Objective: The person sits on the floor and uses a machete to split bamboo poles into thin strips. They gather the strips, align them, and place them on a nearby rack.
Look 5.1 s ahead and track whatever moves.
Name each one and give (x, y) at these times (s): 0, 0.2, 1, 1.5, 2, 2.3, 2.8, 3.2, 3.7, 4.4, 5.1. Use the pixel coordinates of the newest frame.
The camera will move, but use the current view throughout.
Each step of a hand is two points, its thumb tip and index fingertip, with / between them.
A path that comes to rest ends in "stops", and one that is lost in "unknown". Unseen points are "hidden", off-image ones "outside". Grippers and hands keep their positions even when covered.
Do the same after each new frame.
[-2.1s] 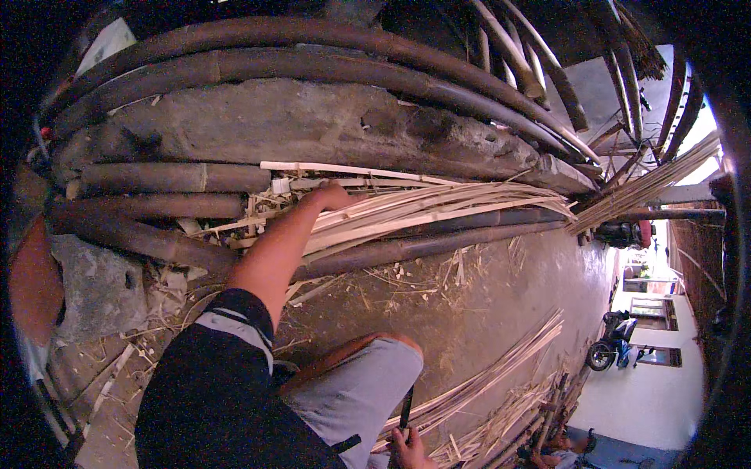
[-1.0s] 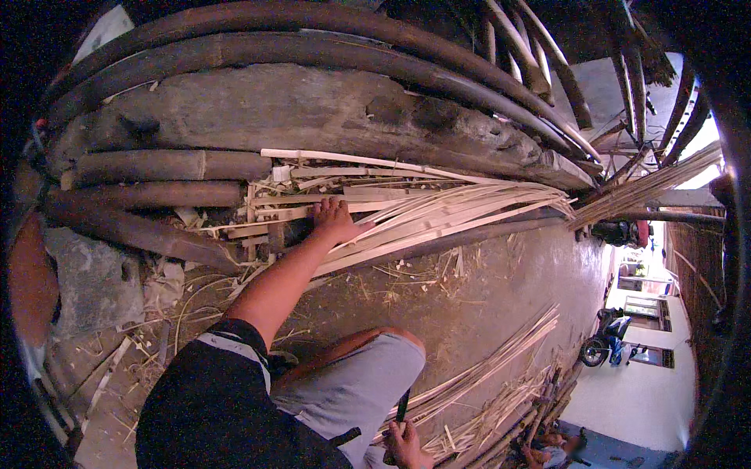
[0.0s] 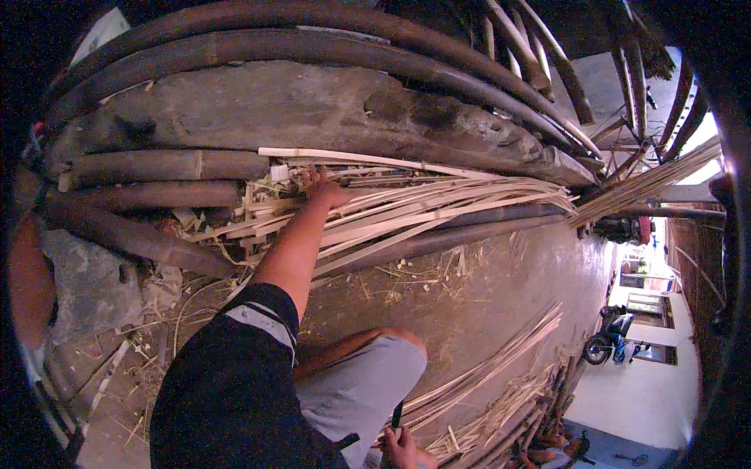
machete with wooden handle: (395, 421) (394, 422) (391, 421) (392, 427) (387, 413) (384, 396) (406, 380) (433, 365) (389, 372) (473, 393) (460, 417)
flat pale bamboo strip: hidden hidden hidden (349, 178) (358, 164) (370, 125) (360, 144) (443, 392) (430, 407) (395, 332) (472, 370)
small forked bamboo offcut: hidden hidden hidden hidden hidden (306, 138) (280, 196) (363, 432) hidden hidden hidden
left hand: (357, 194)/(334, 184) (355, 196)/(334, 187) (340, 196)/(334, 184) (334, 188)/(332, 187) (328, 163)/(321, 156) (295, 127)/(294, 123) (248, 185)/(255, 187) (333, 369)/(341, 366) (358, 436)/(353, 411) (327, 373)/(329, 369) (408, 395)/(406, 388)
right hand: (388, 429)/(389, 429) (386, 430)/(386, 430) (381, 430)/(385, 430) (382, 433)/(387, 432) (378, 425)/(385, 423) (376, 413)/(380, 411) (396, 400)/(400, 392) (435, 395)/(447, 362) (407, 394)/(390, 390) (470, 405)/(487, 383) (440, 430)/(463, 419)

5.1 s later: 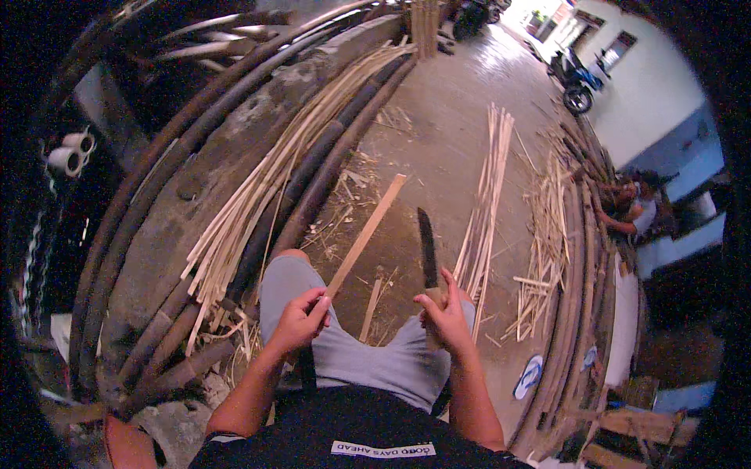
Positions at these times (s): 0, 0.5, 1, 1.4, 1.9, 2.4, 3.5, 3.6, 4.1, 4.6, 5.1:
machete with wooden handle: (431, 272) (444, 266) (421, 278) (425, 278) (396, 251) (334, 240) (204, 348) (211, 337) (301, 307) (254, 308) (262, 289)
flat pale bamboo strip: (365, 237) (429, 280) (391, 270) (372, 274) (220, 245) (181, 346) (223, 383) (226, 380) (246, 382) (266, 331) (273, 328)
short brown bamboo pole: (182, 375) (182, 375) (182, 375) (182, 375) (182, 375) (182, 375) (182, 375) (182, 375) (182, 375) (182, 375) (167, 383)
left hand: (329, 301)/(334, 297) (356, 324)/(359, 322) (315, 311)/(311, 310) (304, 322)/(300, 322) (209, 344)/(205, 336) (213, 405)/(213, 404) (244, 408)/(242, 412) (245, 405)/(246, 411) (264, 399)/(275, 403) (280, 362)/(279, 364) (208, 352)/(213, 360)
right hand: (421, 299)/(443, 271) (439, 277)/(428, 281) (418, 286)/(405, 281) (424, 283)/(412, 280) (397, 259)/(389, 258) (338, 248)/(333, 249) (224, 359)/(219, 344) (233, 350)/(229, 335) (321, 304)/(313, 296) (263, 331)/(266, 328) (266, 313)/(271, 312)

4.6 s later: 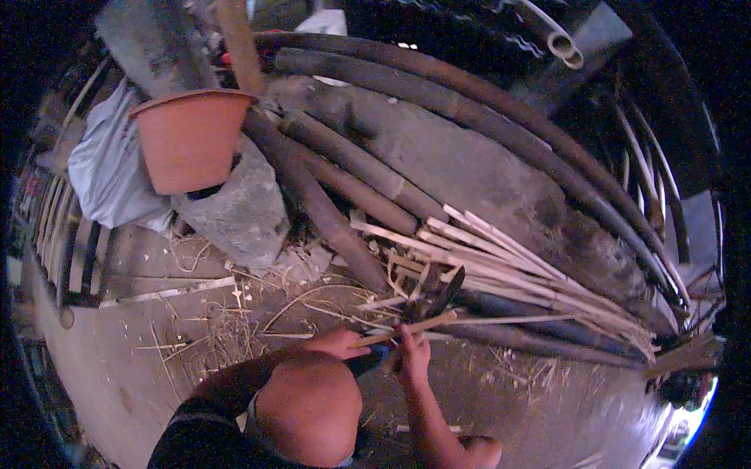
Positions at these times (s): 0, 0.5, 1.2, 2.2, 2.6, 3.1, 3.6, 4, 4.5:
machete with wooden handle: (429, 314) (459, 328) (453, 342) (522, 416) (500, 421) (497, 418) (496, 428) (495, 422) (485, 412)
flat pale bamboo strip: (402, 331) (414, 347) (412, 357) (477, 405) (460, 409) (457, 408) (459, 417) (455, 408) (462, 383)
short brown bamboo pole: (313, 202) (317, 202) (332, 212) (449, 343) (425, 345) (442, 368) (448, 365) (448, 364) (439, 356)
left hand: (369, 353)/(359, 344) (359, 250)/(343, 249) (368, 261)/(356, 254) (352, 329)/(370, 299) (340, 319)/(362, 296) (379, 343)/(402, 321) (386, 342)/(415, 333) (421, 366)/(434, 356) (429, 371)/(426, 366)
right hand: (404, 329)/(404, 329) (433, 338)/(432, 340) (430, 351)/(429, 354) (516, 408)/(511, 408) (494, 415)/(487, 418) (489, 413)/(482, 415) (489, 422)/(483, 425) (488, 414)/(481, 416) (473, 409)/(476, 417)

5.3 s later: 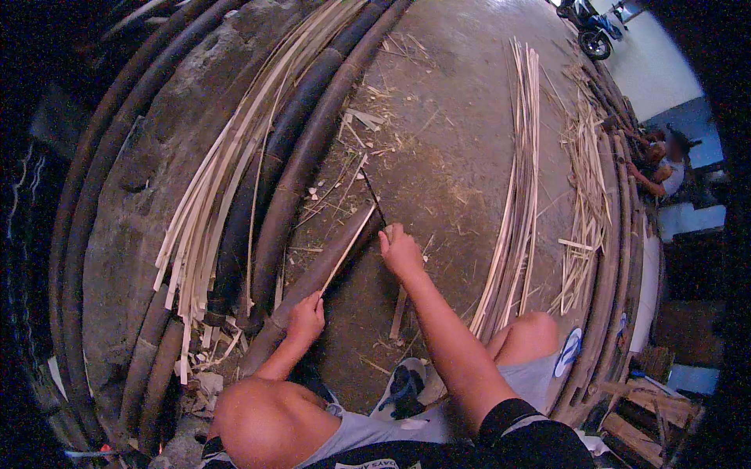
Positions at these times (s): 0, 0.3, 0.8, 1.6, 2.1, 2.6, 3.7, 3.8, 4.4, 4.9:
machete with wooden handle: (380, 215) (380, 212) (403, 200) (381, 202) (382, 214) (415, 219) (381, 175) (382, 181) (396, 187) (386, 194)
flat pale bamboo strip: (345, 254) (347, 253) (350, 248) (348, 247) (349, 254) (320, 242) (140, 398) (132, 405) (152, 422) (158, 422)
short brown bamboo pole: (311, 281) (311, 281) (311, 281) (311, 281) (311, 281) (320, 276) (120, 413) (116, 412) (128, 423) (152, 444)
left hand: (320, 300)/(318, 294) (321, 299)/(320, 292) (321, 301)/(320, 293) (325, 296)/(325, 289) (328, 297)/(329, 292) (319, 306)/(297, 283) (131, 374)/(138, 385) (121, 376)/(130, 386) (131, 401)/(149, 404) (144, 406)/(154, 408)
right hand: (379, 233)/(393, 228) (381, 231)/(394, 226) (383, 224)/(397, 215) (381, 224)/(395, 218) (378, 233)/(389, 230) (402, 231)/(405, 234) (379, 192)/(386, 197) (380, 196)/(388, 202) (395, 204)/(402, 210) (388, 214)/(390, 219)

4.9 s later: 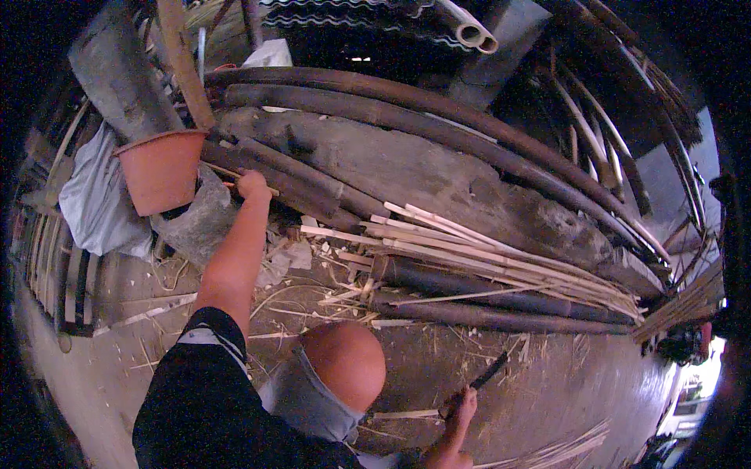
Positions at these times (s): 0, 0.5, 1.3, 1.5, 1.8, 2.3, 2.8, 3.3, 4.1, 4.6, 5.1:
machete with wooden handle: (479, 382) (458, 354) (487, 312) (512, 350) (519, 398) (520, 425) (517, 429) (515, 434) (510, 430) (478, 432) (499, 434)
flat pale bamboo strip: (238, 177) (444, 210) (504, 411) (517, 398) (504, 401) hidden hidden hidden hidden (449, 447) (455, 382)
thin bamboo sliver: hidden hidden hidden hidden hidden hidden hidden hidden hidden outside (505, 437)
left hand: (256, 165)/(251, 174) (373, 246)/(365, 245) (499, 413)/(506, 398) (517, 403)/(511, 395) (520, 404)/(485, 397) (505, 407)/(484, 398) (505, 420)/(490, 411) (502, 422)/(486, 414) (480, 446)/(479, 426) (468, 444)/(492, 402) (475, 398)/(447, 371)
right hand: (465, 387)/(460, 389) (440, 362)/(451, 358) (437, 356)/(458, 333) (466, 381)/(488, 370) (483, 420)/(523, 401) (512, 455)/(505, 410) (510, 457)/(507, 413) (508, 457)/(501, 424) (493, 461)/(475, 443) (483, 449)/(455, 435) (504, 446)/(484, 428)

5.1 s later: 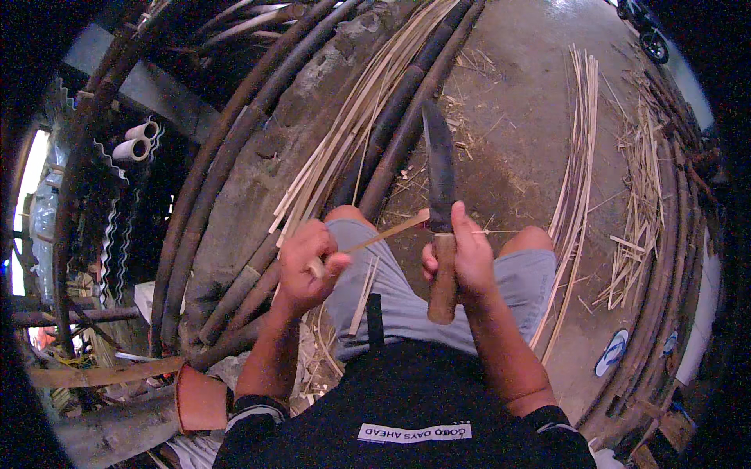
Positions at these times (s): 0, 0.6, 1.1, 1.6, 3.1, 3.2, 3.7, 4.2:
machete with wooden handle: (441, 211) (503, 193) (414, 204) (329, 220) (333, 246) (343, 249) (413, 232) (453, 226)
flat pale bamboo strip: (318, 267) (247, 239) (323, 207) (319, 231) hidden hidden (327, 278) (291, 289)
thin bamboo sliver: (417, 219) (455, 169) (440, 184) (420, 206) stops
left hand: (329, 257)/(320, 264) (218, 238)/(239, 208) (313, 208)/(329, 215) (310, 230)/(329, 247) (346, 274)/(331, 234) (347, 282)/(330, 236) (348, 291)/(331, 281) (286, 304)/(306, 286)
right hand: (458, 208)/(427, 225) (501, 198)/(499, 195) (408, 236)/(422, 191) (345, 240)/(319, 224) (356, 270)/(341, 284) (363, 268)/(349, 287) (425, 233)/(398, 238) (470, 232)/(438, 237)

